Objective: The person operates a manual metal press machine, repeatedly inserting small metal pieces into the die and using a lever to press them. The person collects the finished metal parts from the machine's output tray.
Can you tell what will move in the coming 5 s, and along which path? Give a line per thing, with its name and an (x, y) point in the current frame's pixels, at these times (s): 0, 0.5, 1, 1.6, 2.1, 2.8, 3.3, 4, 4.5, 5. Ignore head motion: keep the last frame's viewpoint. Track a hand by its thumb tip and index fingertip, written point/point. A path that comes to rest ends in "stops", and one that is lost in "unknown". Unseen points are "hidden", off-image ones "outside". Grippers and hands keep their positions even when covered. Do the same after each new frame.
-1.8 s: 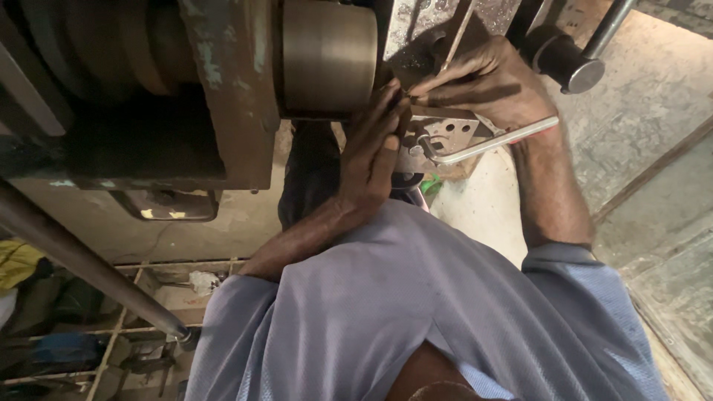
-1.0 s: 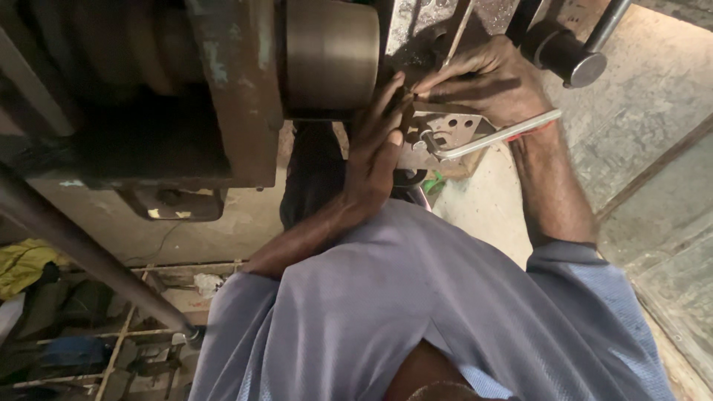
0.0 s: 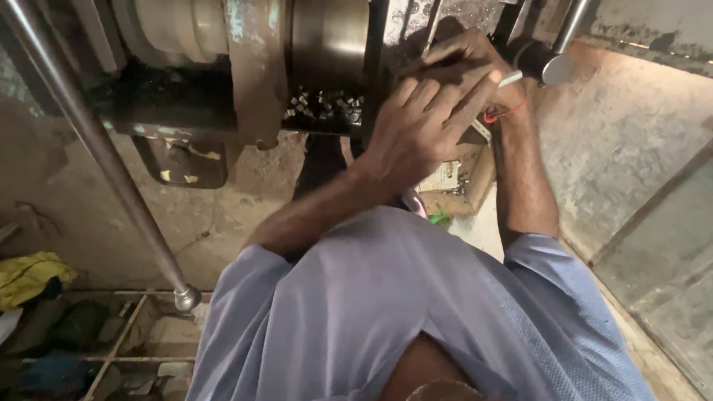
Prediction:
silver L-shaped hex key: (470, 94) (462, 75) (451, 52) stops
left hand: (471, 140)/(483, 80) (451, 89)/(461, 28) (409, 138)/(404, 114) (408, 138)/(393, 106) (413, 136)/(400, 107) (384, 127)/(379, 99) (381, 119)/(391, 90) (378, 123)/(394, 81) (381, 124)/(399, 87) (382, 116)/(398, 88)
right hand: (433, 81)/(423, 64) (429, 65)/(433, 59) (417, 77)/(412, 64) (417, 80)/(414, 65) stops

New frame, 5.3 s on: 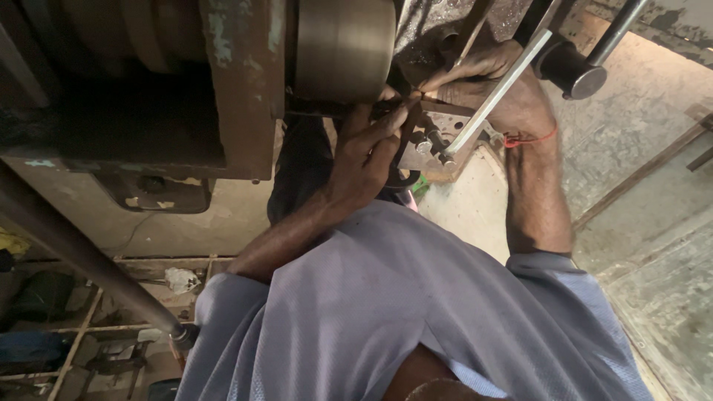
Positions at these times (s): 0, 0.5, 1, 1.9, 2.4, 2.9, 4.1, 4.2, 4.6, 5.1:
silver L-shaped hex key: (497, 94) (497, 94) (497, 94) (490, 111) (501, 134) (496, 134) (496, 153) (495, 152) (488, 151) (497, 150)
dark steel cutting tool bar: (408, 130) (408, 127) (408, 124) (398, 117) (408, 130) (408, 127) (422, 115) (422, 113) (416, 109) (420, 116)
left hand: (392, 132)/(412, 104) (393, 132)/(413, 101) (389, 130)/(411, 98) (563, 144)/(594, 75) (559, 148)/(564, 112) (444, 219)/(449, 216) (404, 127)/(433, 85) (403, 126)/(432, 86) (413, 114)/(428, 81) (418, 122)/(430, 86)
right hand: (438, 89)/(432, 79) (438, 91)/(433, 73) (440, 90)/(433, 72) (500, 60)/(489, 36) (459, 74)/(445, 63) (530, 82)/(527, 69) (477, 152)/(498, 137) (481, 152)/(498, 136) (470, 154)/(491, 133) (499, 144)/(502, 130)

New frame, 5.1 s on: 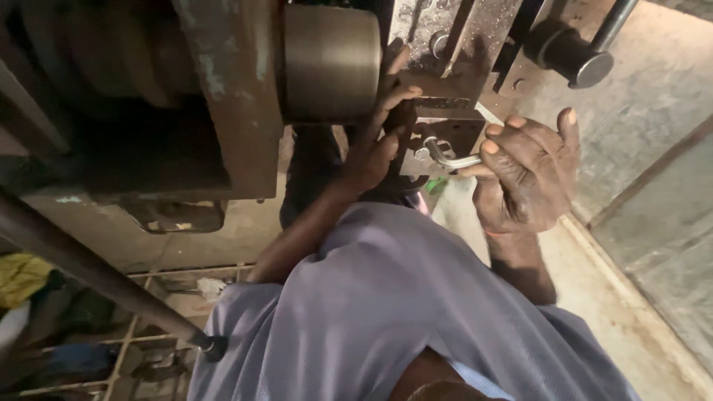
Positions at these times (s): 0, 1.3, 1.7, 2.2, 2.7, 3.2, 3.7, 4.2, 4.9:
silver L-shaped hex key: (483, 158) (495, 148) (501, 145) (497, 146) (500, 144) (501, 142) (499, 141) (490, 163) (485, 166)
left hand: (407, 131)/(414, 96) (394, 143)/(418, 95) (405, 132)/(420, 97) (406, 132)/(421, 98) (412, 134)/(423, 99) (408, 135)/(422, 101) stops
right hand: (480, 155)/(483, 140) (574, 145)/(521, 131) (658, 161)/(582, 124) (633, 153)/(613, 116) (691, 144)/(585, 111) (676, 138)/(583, 107) (665, 129)/(571, 109) (466, 184)/(486, 151) (452, 184)/(503, 160)

